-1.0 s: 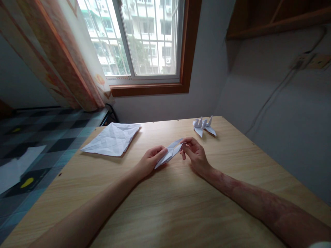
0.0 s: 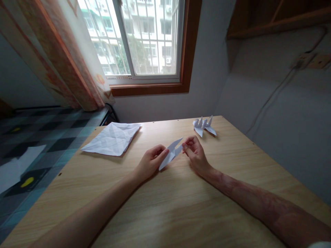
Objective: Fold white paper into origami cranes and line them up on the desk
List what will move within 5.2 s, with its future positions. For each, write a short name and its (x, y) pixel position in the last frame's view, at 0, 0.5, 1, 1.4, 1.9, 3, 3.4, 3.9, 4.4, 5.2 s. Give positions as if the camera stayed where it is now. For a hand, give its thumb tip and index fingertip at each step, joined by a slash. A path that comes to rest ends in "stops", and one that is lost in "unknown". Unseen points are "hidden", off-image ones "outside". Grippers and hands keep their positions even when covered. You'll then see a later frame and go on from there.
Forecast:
white paper crane: (171, 153) (169, 146) (170, 146) (170, 148) (170, 148) (186, 133) (227, 113) (221, 127) (215, 126) (217, 125)
left hand: (170, 150)/(167, 158) (166, 146)/(166, 155) (169, 152)/(167, 147) (166, 152)/(167, 150) (162, 151)/(164, 151) (162, 150)/(163, 141) (162, 152)/(164, 146) (162, 152)/(164, 147) stops
right hand: (182, 143)/(186, 144) (171, 157)/(171, 151) (175, 150)/(176, 151) (178, 148)/(179, 150) (179, 146)/(180, 148) (194, 132)/(192, 130) (231, 116)/(234, 114) (225, 131)/(226, 129) (218, 131)/(219, 129) (219, 117)/(219, 120)

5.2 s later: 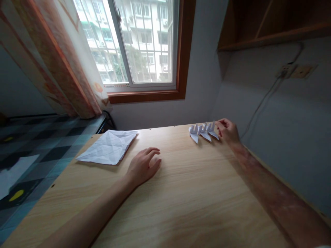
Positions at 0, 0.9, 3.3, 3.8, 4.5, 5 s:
white paper sheet: (110, 147) (112, 143) (165, 156) (168, 157) (168, 157) (168, 162)
left hand: (159, 160)/(160, 157) (124, 153)/(119, 149) unknown
right hand: (214, 123)/(214, 126) (173, 170)/(167, 155) (181, 151)/(181, 143) (176, 162)/(172, 154) (176, 160)/(172, 158) (181, 150)/(180, 155)

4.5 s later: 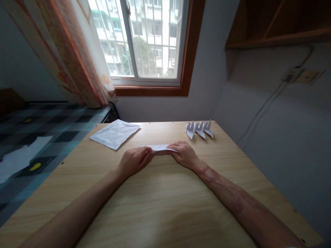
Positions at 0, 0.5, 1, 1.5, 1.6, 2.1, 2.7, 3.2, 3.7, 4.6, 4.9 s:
white paper sheet: (161, 148) (162, 150) (163, 155) (165, 154) (165, 153) (165, 147) (164, 147) (167, 164) (161, 159) (163, 165) (164, 167)
left hand: (151, 154)/(150, 155) (151, 149)/(148, 148) (156, 154)/(156, 149) (159, 161)/(161, 156) (158, 159)/(159, 154) (156, 152)/(153, 146) (153, 154)/(156, 151) (154, 157)/(155, 156) (154, 150)/(155, 149) (159, 155)/(158, 160) (159, 155)/(159, 160)
right hand: (169, 152)/(166, 151) (175, 144)/(174, 149) (174, 149)/(179, 152) (174, 148)/(177, 150) (174, 147)/(176, 150) (176, 144)/(175, 142) (177, 142)/(173, 144) (168, 157)/(165, 155) (171, 149)/(168, 149) (167, 153)/(169, 156) (166, 153)/(167, 156)

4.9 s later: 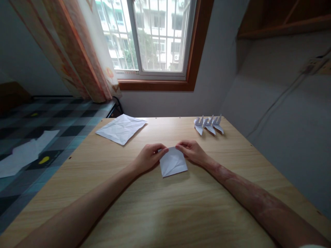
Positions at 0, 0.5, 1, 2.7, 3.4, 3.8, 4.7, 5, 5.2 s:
white paper sheet: (173, 162) (169, 150) (168, 149) (171, 144) (169, 147) (169, 149) (168, 148) (168, 144) (166, 141)
left hand: (168, 150)/(168, 155) (163, 142)/(158, 149) (161, 141)/(161, 142) (156, 144)/(152, 149) (164, 154)/(169, 150) (162, 154)/(170, 152) (169, 160)/(167, 155) (164, 152)/(165, 153) (163, 146)/(161, 147)

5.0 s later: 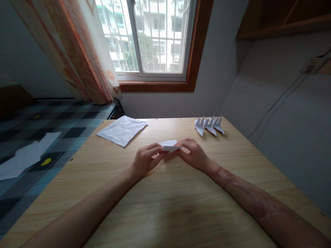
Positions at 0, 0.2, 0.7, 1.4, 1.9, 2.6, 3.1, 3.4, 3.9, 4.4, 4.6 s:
white paper sheet: (169, 145) (167, 142) (172, 144) (175, 149) (170, 150) (172, 151) (172, 151) (172, 151) (172, 151) (168, 148) (168, 150)
left hand: (165, 153)/(166, 155) (164, 147)/(162, 148) (158, 140)/(155, 142) (163, 153)/(169, 150) (166, 157)/(171, 151) (169, 157)/(170, 152) (169, 159)/(169, 152) (169, 158)/(169, 152) (165, 156)/(166, 150) (159, 147)/(163, 145) (161, 146)/(163, 144)
right hand: (177, 150)/(175, 150) (181, 144)/(181, 144) (182, 143)/(182, 141) (183, 143)/(182, 139) (178, 157)/(168, 150) (179, 152)/(178, 157) (185, 150)/(189, 159) (185, 150)/(190, 159) (186, 146)/(192, 157) (173, 152)/(179, 138) (171, 159)/(177, 140)

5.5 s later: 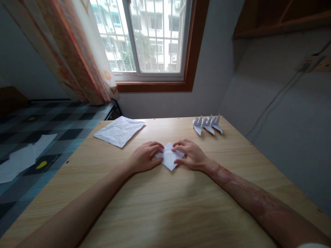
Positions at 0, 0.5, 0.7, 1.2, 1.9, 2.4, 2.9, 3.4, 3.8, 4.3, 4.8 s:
white paper sheet: (170, 156) (168, 157) (168, 158) (169, 154) (170, 157) (168, 157) (166, 152) (166, 152) (167, 153) (161, 159) (156, 162)
left hand: (162, 158)/(164, 155) (162, 153)/(165, 149) (162, 152)/(164, 151) (162, 154)/(162, 154) (162, 156)/(167, 151) (160, 155)/(168, 147) (163, 154)/(159, 149) (162, 152)/(160, 149) (164, 155)/(164, 148) (159, 148)/(157, 148) (160, 147)/(154, 152)
right hand: (173, 162)/(171, 152) (173, 159)/(170, 145) (174, 156)/(175, 150) (174, 151)/(180, 149) (176, 154)/(172, 150) (174, 157)/(170, 160) (175, 159)/(166, 156) (175, 159)/(166, 155) (175, 159)/(167, 155) (173, 170)/(162, 163) (171, 177)/(157, 167)

